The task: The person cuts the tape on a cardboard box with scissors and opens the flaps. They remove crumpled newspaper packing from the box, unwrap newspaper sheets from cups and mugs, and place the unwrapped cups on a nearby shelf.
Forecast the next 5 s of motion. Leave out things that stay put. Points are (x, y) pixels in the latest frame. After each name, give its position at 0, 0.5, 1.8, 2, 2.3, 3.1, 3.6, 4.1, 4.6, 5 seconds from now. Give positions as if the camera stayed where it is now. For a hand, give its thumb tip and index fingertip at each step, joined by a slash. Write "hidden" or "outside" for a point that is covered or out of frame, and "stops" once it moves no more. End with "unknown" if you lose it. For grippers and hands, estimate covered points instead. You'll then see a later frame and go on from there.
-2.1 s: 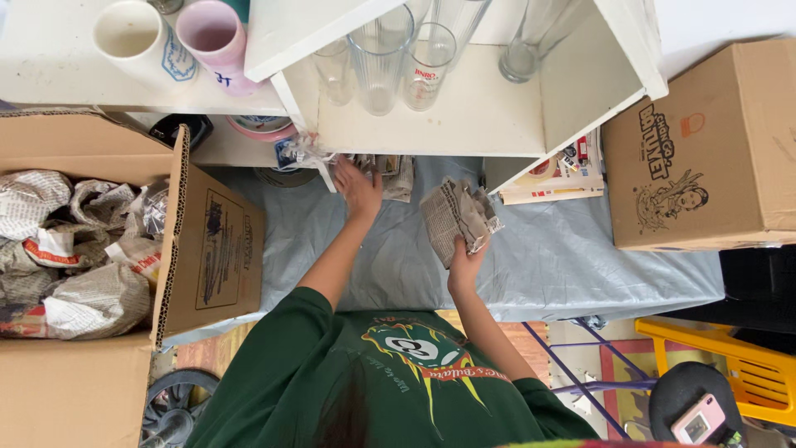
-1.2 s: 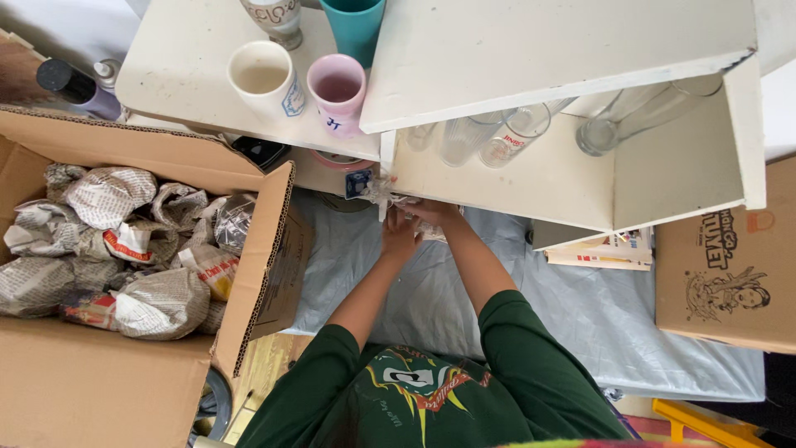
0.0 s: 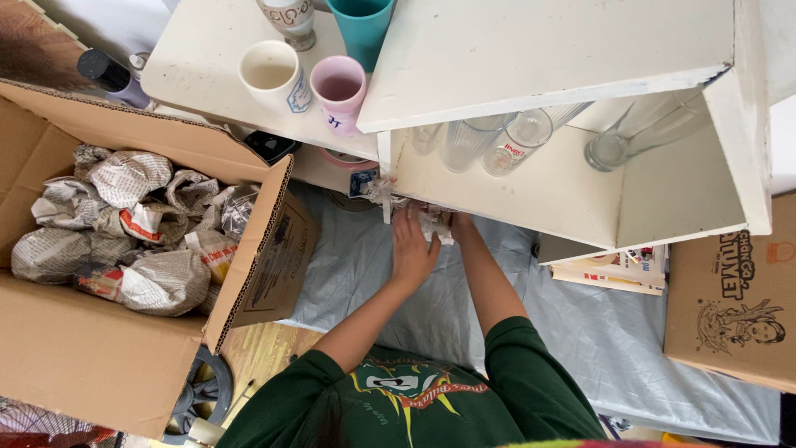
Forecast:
black-and-white newspaper sheet: (165, 283) (165, 283) (149, 248) (177, 239) (341, 270) (461, 293) (508, 296) (469, 309) (477, 292) (472, 312)
left hand: (437, 234)/(414, 204) (384, 265)/(385, 244) (101, 277)/(86, 252) (187, 292)/(162, 249) (329, 289)/(303, 233) (451, 285)/(450, 280) (468, 301)/(472, 299) (455, 270)/(484, 281) (471, 304)/(465, 246) (413, 242)/(443, 238)
right hand: (451, 168)/(430, 171) (429, 236)/(424, 236) (201, 254)/(135, 227) (217, 252)/(187, 218) (331, 297)/(381, 228) (447, 306)/(479, 283) (480, 299)/(547, 289) (461, 317)/(509, 301) (488, 311)/(497, 300) (550, 352)/(559, 356)

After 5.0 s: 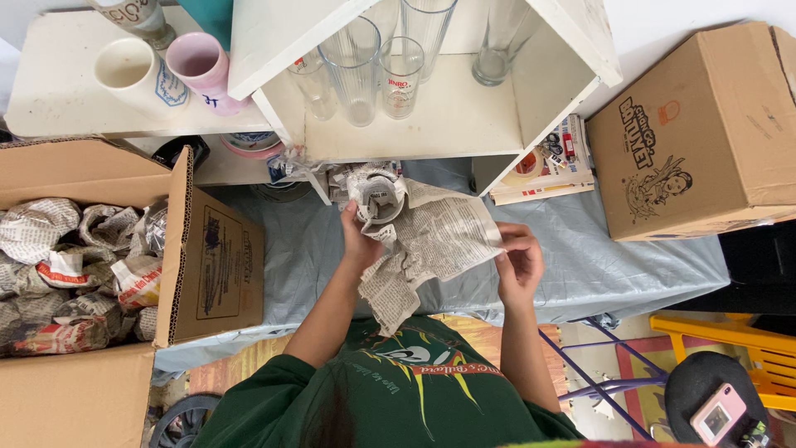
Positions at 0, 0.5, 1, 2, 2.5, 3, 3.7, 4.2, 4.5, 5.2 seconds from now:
black-and-white newspaper sheet: (420, 241) (420, 253) (420, 255) (406, 269) (415, 259) (382, 258) (348, 251) (334, 242) (337, 242) (347, 241)
striped ceramic cup: hidden hidden hidden hidden hidden (372, 236) outside outside outside outside
left hand: (351, 201)/(380, 190) (404, 230)/(383, 187) (411, 232)/(379, 197) (380, 219)/(398, 226) (381, 227)/(385, 218) (334, 242)/(346, 238) (283, 233)/(294, 228) (263, 231)/(274, 229) (276, 236)/(285, 233) (287, 226)/(296, 222)
right hand: (494, 248)/(501, 247) (442, 241)/(446, 219) (419, 218)/(428, 212) (465, 199)/(469, 201) (390, 258)/(413, 219) (364, 263)/(370, 213) (91, 71)/outside (56, 21)/outside (77, 15)/outside outside

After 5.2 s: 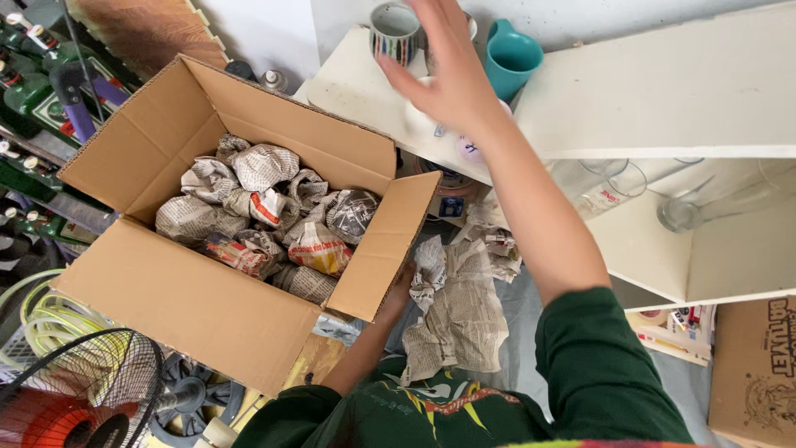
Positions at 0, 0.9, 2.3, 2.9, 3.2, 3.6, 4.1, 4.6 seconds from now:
black-and-white newspaper sheet: (456, 302) (481, 335) (491, 337) (483, 339) (482, 345) (485, 351) (493, 355) (486, 345)
left hand: (414, 263)/(418, 261) (464, 310)/(463, 286) (446, 338)/(453, 332) (432, 348)/(431, 342) (438, 352)/(430, 342) (440, 349)/(448, 331) (468, 352)/(470, 324) (454, 356)/(453, 330)
right hand: (391, 67)/(409, 2) (520, 314)/(522, 309) (547, 383)/(529, 357) (515, 379)/(519, 375) (516, 372)/(528, 355) (520, 381)/(533, 365) (485, 353)/(504, 333) (460, 397)/(456, 382)

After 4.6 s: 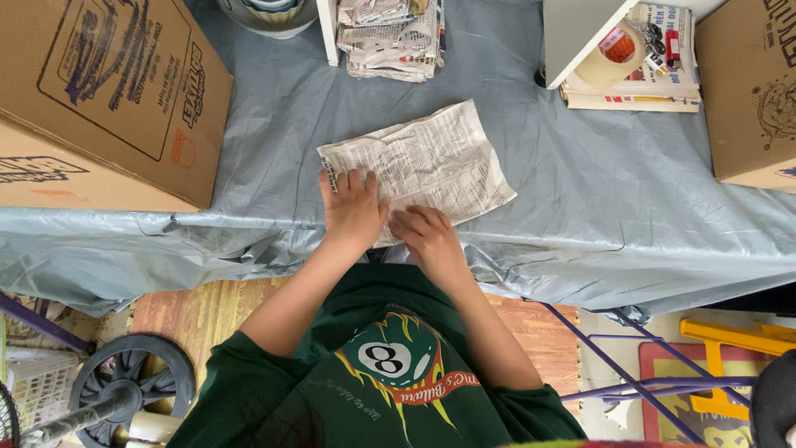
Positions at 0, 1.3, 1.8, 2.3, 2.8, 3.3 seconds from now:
black-and-white newspaper sheet: (420, 168) (419, 165) (411, 168) (418, 168) outside outside
left hand: (387, 204)/(374, 172) (399, 176)/(409, 144) (383, 176)/(377, 146) (413, 40)/outside (399, 33)/outside (402, 27)/outside
right hand: (405, 245)/(392, 226) (412, 190)/(404, 164) (419, 170)/(428, 137) (420, 208)/(398, 180) outside outside

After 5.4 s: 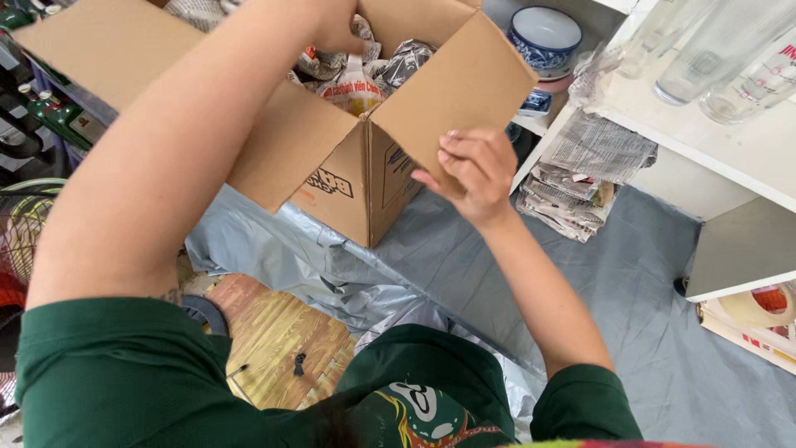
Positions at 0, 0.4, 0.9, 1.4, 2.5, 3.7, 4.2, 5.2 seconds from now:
newspaper sheet with red and yellow print: (348, 90) (349, 101) (360, 77) hidden (551, 264) (552, 289) (545, 285) (558, 282)
open cardboard box: (317, 100) (316, 103) (318, 105) (364, 135) stops
left hand: (371, 77)/(353, 38) (376, 118)/(367, 78) (382, 60)/(366, 44) unknown
right hand: (413, 167)/(447, 156) (400, 174)/(424, 170) (402, 172)/(419, 168) (468, 236)/(487, 170) (572, 294)/(568, 271) (532, 304)/(564, 282) (522, 310)/(565, 277) (532, 302)/(574, 279)

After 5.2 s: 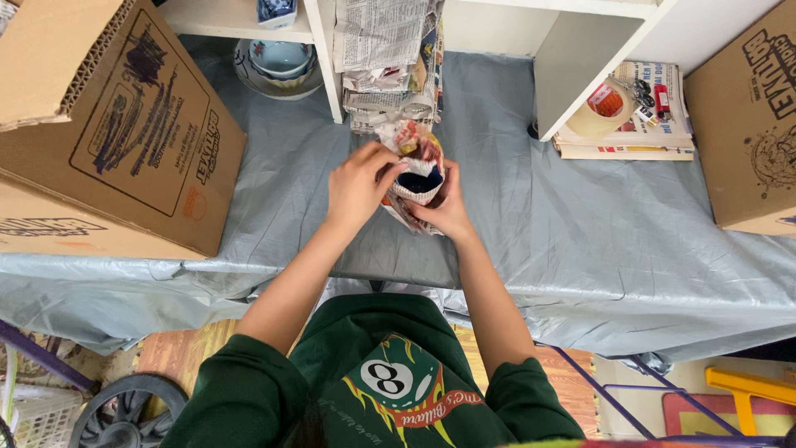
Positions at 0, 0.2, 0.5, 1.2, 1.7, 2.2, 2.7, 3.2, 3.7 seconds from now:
newspaper sheet with red and yellow print: (412, 174) (407, 173) (415, 174) (432, 162) (406, 154) (382, 173) (406, 167) stops
blue cup: (419, 182) (409, 178) (429, 175) (440, 172) (448, 171) (432, 180) (402, 174) (219, 2) outside
left hand: (403, 167)/(391, 160) (385, 156)/(378, 157) (405, 170)/(390, 159) (387, 200)/(354, 149) (330, 148)/(334, 146) (414, 201)/(401, 183) (403, 186)/(400, 166) (258, 19)/outside outside
right hand: (407, 205)/(432, 163) (408, 205)/(429, 161) (430, 189)/(441, 154) (468, 158)/(462, 140) (508, 162)/(462, 143) (465, 161)/(435, 157) (470, 164)/(450, 155) (479, 160)/(461, 154) (477, 157)/(458, 151)

